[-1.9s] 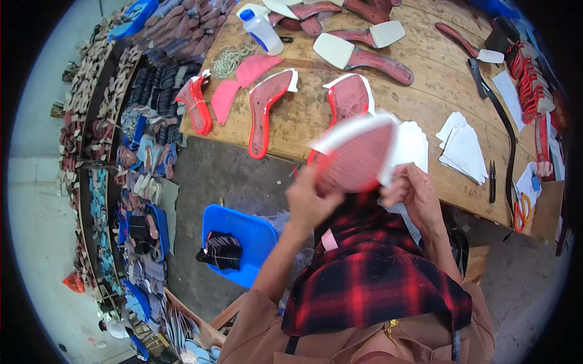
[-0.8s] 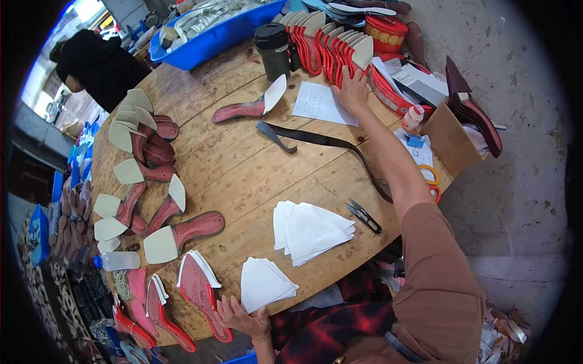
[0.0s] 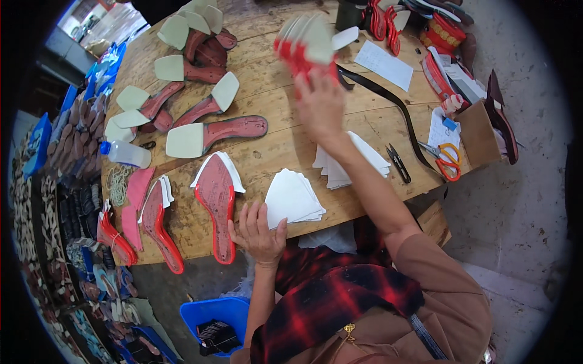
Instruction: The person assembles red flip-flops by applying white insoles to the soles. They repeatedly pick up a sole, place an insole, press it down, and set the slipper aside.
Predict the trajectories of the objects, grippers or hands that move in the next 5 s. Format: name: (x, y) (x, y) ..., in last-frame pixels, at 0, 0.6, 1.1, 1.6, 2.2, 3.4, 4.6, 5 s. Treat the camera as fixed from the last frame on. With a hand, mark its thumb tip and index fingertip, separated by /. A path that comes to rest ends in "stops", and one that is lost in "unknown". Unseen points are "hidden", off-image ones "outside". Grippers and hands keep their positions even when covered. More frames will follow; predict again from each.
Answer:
bunch of red soles with cream toes: (307, 50) (295, 75) (290, 81) stops
red-edged pointed sole: hidden (328, 89) (249, 231) (275, 254) (280, 223) (296, 247) (293, 242) (297, 235)
white insole piece with red face: (291, 197) (291, 197) (291, 197) (285, 190) (305, 161) (293, 229) (289, 223) (291, 220)
left hand: (284, 218)/(263, 206) (288, 233)/(273, 218) (242, 242)/(258, 216) (279, 266)/(289, 257) (284, 230)/(285, 213) (300, 269)/(303, 251) (293, 256)/(290, 242) (296, 249)/(295, 240)
right hand: (301, 102)/(303, 77) (319, 94)/(326, 78) (298, 229)/(292, 223) (298, 218)/(292, 212) (311, 154)/(307, 158) (315, 215)/(298, 213) (317, 212)/(299, 209) (316, 208)/(301, 204)

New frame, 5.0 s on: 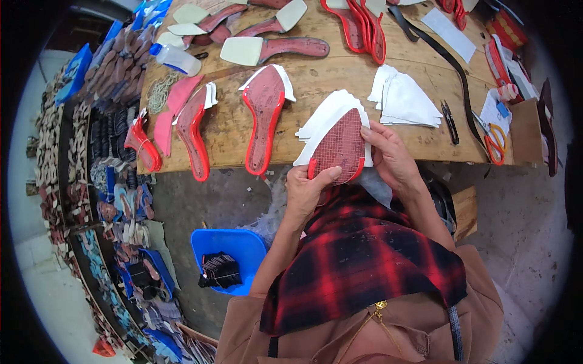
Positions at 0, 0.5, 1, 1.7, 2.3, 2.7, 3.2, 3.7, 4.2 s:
red-edged pointed sole: (339, 155) (331, 145) (286, 172) (321, 155) (320, 142) (316, 135) (315, 141) (335, 141) (330, 137)
white insole piece with red face: (335, 139) (330, 133) (255, 134) (328, 131) (321, 129) (309, 122) (308, 123) (331, 129) (328, 122)
left hand: (334, 171)/(334, 163) (328, 173)/(311, 138) (284, 137)/(320, 124) (292, 163)/(306, 136) (318, 161)/(308, 157) (334, 158)/(318, 142) (318, 159)/(306, 136) (343, 170)/(339, 157) (338, 157)/(318, 128)
right hand: (365, 129)/(350, 123) (364, 133)/(345, 127) (376, 130)/(356, 136) (352, 141)/(346, 154) (352, 143)/(345, 148) (346, 145)/(349, 122) (349, 135)/(340, 122) (363, 141)/(359, 148) (370, 138)/(362, 147)

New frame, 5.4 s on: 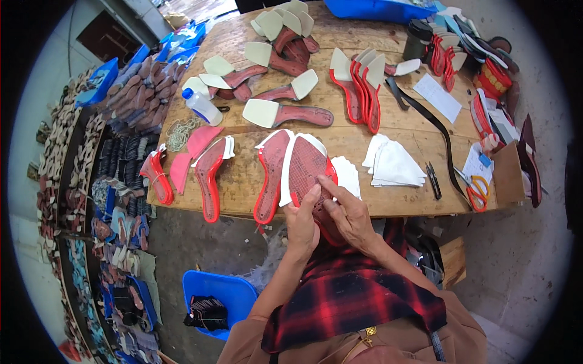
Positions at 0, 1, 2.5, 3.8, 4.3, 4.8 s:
red-edged pointed sole: (312, 182) (334, 200) (332, 202) (349, 209) (339, 201) (338, 200)
white insole piece with red face: (304, 167) (331, 191) (331, 186) (348, 199) (339, 182) (337, 184)
left hand: (314, 189)/(311, 175) (338, 219)/(334, 205) (344, 215)/(343, 206) (358, 232)/(356, 223) (346, 209)/(346, 194) (351, 211)/(350, 197)
right hand: (327, 203)/(323, 180) (357, 200)/(350, 210) (363, 198)/(359, 203) (366, 218)/(371, 218) (377, 219)/(371, 227) (371, 193)/(365, 195)

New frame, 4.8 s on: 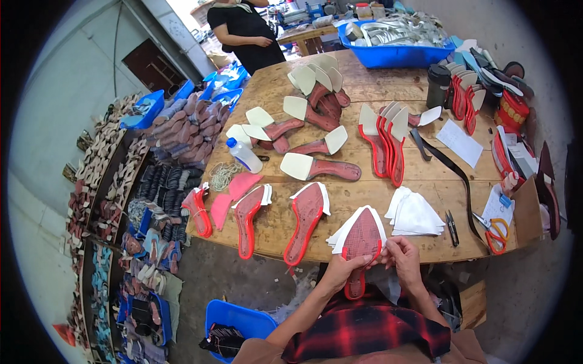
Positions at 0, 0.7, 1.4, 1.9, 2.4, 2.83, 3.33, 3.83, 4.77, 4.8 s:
red-edged pointed sole: (361, 248) (367, 223) (357, 230) (350, 243) (374, 239) (375, 238) (372, 234) (370, 239) (365, 249) (365, 248)
white insole piece with red face: (361, 233) (364, 210) (355, 216) (347, 219) (376, 228) (379, 229) (375, 224) (372, 229) (368, 235) (368, 235)
left hand: (371, 257)/(371, 245) (378, 239)/(378, 229) (360, 243)/(359, 226) (344, 233)/(355, 228) (377, 255)/(374, 236) (366, 250)/(359, 230) (379, 266)/(373, 236) (377, 268)/(350, 224) (354, 241)/(343, 243) (354, 241)/(343, 244)
right hand: (391, 241)/(386, 243) (384, 241)/(389, 223) (364, 260)/(369, 233) (389, 236)/(377, 240) (384, 238)/(381, 247) (383, 237)/(375, 241) (385, 230)/(377, 228) (386, 230)/(378, 233) (370, 247)/(364, 249) (370, 247)/(364, 249)

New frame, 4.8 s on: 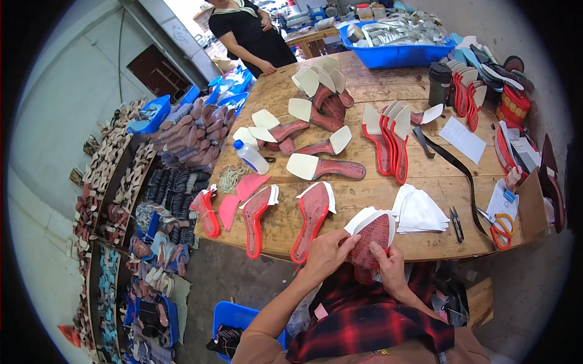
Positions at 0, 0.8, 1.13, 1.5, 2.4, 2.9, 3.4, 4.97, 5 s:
red-edged pointed sole: (370, 246) (364, 248) (362, 250) (356, 267) (370, 237) (370, 228) (321, 221) (259, 211) (260, 209)
white insole piece with red face: (373, 232) (362, 237) (361, 243) (355, 260) (374, 224) (375, 214) (318, 186) (265, 200) (266, 198)
left hand: (359, 238)/(348, 242) (347, 253)/(340, 254) (347, 259)/(344, 259) (337, 276)/(336, 272) (359, 242)/(346, 235) (368, 255)/(345, 229) (315, 230)/(348, 228) (264, 224)/(250, 217) (264, 224)/(250, 216)
right hand: (374, 244)/(369, 246) (367, 254)/(368, 256) (364, 262)/(369, 258) (360, 277)/(362, 270) (374, 238)/(371, 248) (396, 221)/(376, 223) (392, 228)/(383, 235) (407, 155)/(412, 151) (408, 154)/(412, 151)

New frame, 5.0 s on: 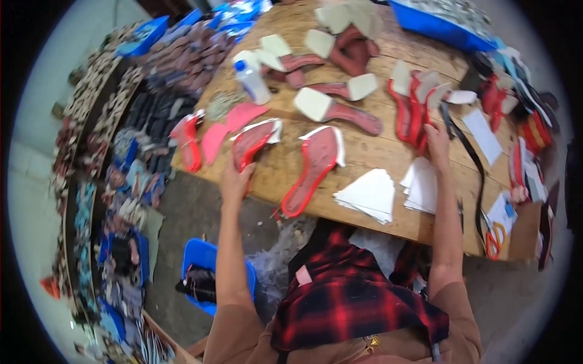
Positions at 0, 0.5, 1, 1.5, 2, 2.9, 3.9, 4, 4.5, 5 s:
red-edged pointed sole: (430, 116) (396, 154) (321, 191) (343, 212) (356, 202) (353, 206) (368, 219) (368, 217) (368, 220) (363, 215)
white insole piece with red face: (369, 194) (369, 194) (369, 194) (369, 194) (375, 178) (398, 196) (384, 202) (383, 201) (374, 206) (375, 201)
left hand: (253, 164)/(237, 153) (341, 172)/(355, 158) (298, 186)/(324, 177) (349, 237)/(354, 232) (357, 211)/(361, 202) (352, 223)/(363, 216) (361, 234)/(369, 233) (362, 234)/(370, 231) (363, 238)/(367, 232) (352, 236)/(363, 227)
right hand: (425, 124)/(428, 122) (406, 178)/(398, 173) (340, 245)/(340, 254) (376, 214)/(373, 200) (385, 181)/(384, 188) (414, 193)/(400, 182) (401, 200)/(386, 193) (400, 200)/(385, 193) (398, 201)/(383, 194) (395, 194)/(375, 188)

